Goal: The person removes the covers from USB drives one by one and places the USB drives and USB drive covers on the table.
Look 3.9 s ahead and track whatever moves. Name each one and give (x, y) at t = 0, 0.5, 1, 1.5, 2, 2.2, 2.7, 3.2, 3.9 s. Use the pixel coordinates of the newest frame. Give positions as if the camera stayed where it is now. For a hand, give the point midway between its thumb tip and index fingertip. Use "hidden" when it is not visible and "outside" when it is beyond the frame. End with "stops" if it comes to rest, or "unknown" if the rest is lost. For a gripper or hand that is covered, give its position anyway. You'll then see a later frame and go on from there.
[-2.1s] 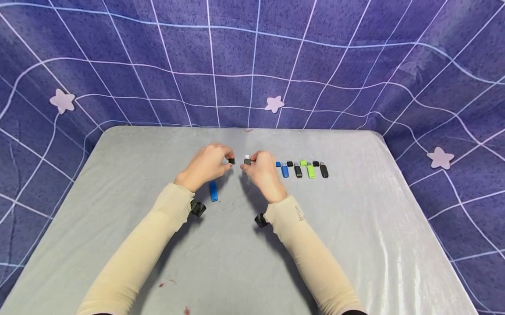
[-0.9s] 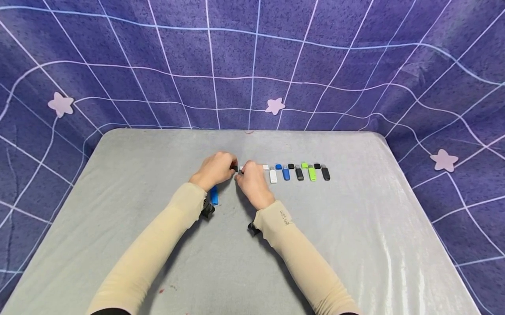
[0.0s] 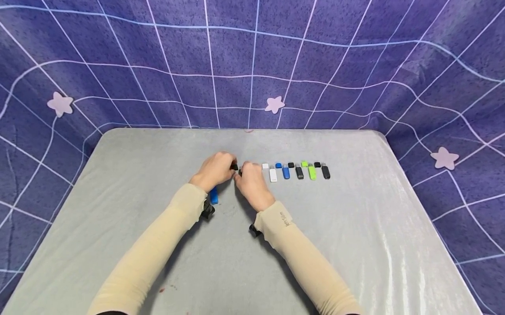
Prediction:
light blue USB drive: (215, 198) (215, 198) (215, 198) (215, 198) (216, 199) (216, 199) (217, 200) (248, 206) (265, 206)
light blue USB cap: (215, 189) (215, 189) (215, 189) (215, 189) (214, 193) (214, 195) (213, 199) (240, 207) (257, 207)
left hand: (228, 169) (229, 175) (213, 203) (190, 214) (180, 217) (183, 216) (197, 212) (228, 205) (252, 216)
right hand: (234, 175) (251, 182) (261, 196) (225, 206) (201, 204) (203, 204) (214, 202) (241, 207) (257, 203)

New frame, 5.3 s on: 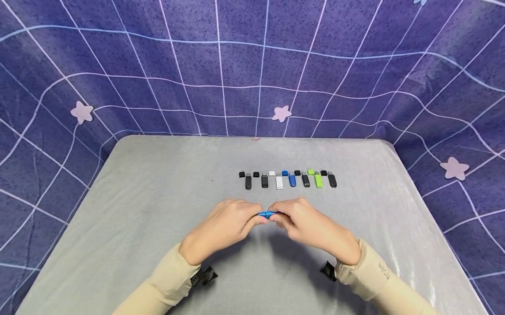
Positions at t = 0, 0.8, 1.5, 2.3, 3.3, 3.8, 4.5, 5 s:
light blue USB drive: (270, 214) (269, 210) (269, 219) (269, 208) (271, 215) (336, 187) (314, 192) (300, 189)
light blue USB cap: (262, 214) (260, 210) (259, 220) (257, 208) (261, 215) (245, 210) (225, 204) (225, 199)
left hand: (255, 223) (253, 221) (251, 229) (253, 218) (253, 225) (204, 205) (221, 205) (221, 200)
right hand: (262, 218) (257, 214) (263, 226) (258, 215) (260, 222) (325, 189) (307, 193) (292, 191)

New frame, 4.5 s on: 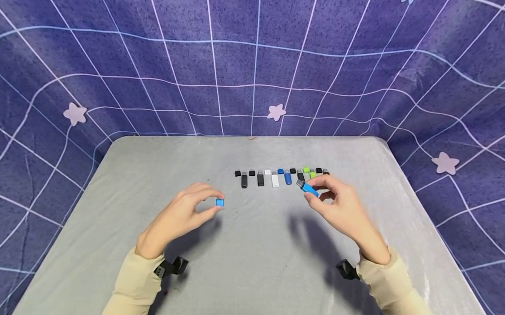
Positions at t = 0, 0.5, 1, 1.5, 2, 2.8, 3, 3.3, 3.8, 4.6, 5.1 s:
light blue USB drive: (309, 189) (294, 186) (275, 181) (260, 181) (255, 175) (248, 176) (246, 176) (244, 177) (243, 177) (241, 178) (239, 181)
light blue USB cap: (220, 202) (220, 197) (220, 197) (217, 189) (213, 180) (211, 175) (212, 174) (212, 174) (212, 174) (212, 178) (211, 180)
left hand: (217, 204) (216, 198) (216, 198) (213, 188) (209, 179) (207, 174) (208, 174) (209, 174) (208, 174) (209, 177) (207, 180)
right hand: (301, 190) (287, 188) (269, 186) (255, 181) (250, 175) (243, 175) (242, 175) (240, 176) (239, 176) (236, 177) (235, 180)

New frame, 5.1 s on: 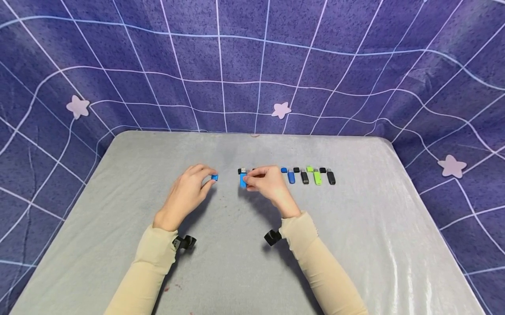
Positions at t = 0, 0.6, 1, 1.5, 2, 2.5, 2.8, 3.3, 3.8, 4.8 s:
light blue USB drive: (243, 179) (242, 180) (241, 180) (241, 179) (239, 177) (238, 175) (235, 174) (233, 174) (230, 173) (228, 177)
right hand: (239, 178) (238, 180) (237, 179) (236, 178) (235, 176) (233, 174) (231, 174) (228, 172) (226, 172) (223, 176)

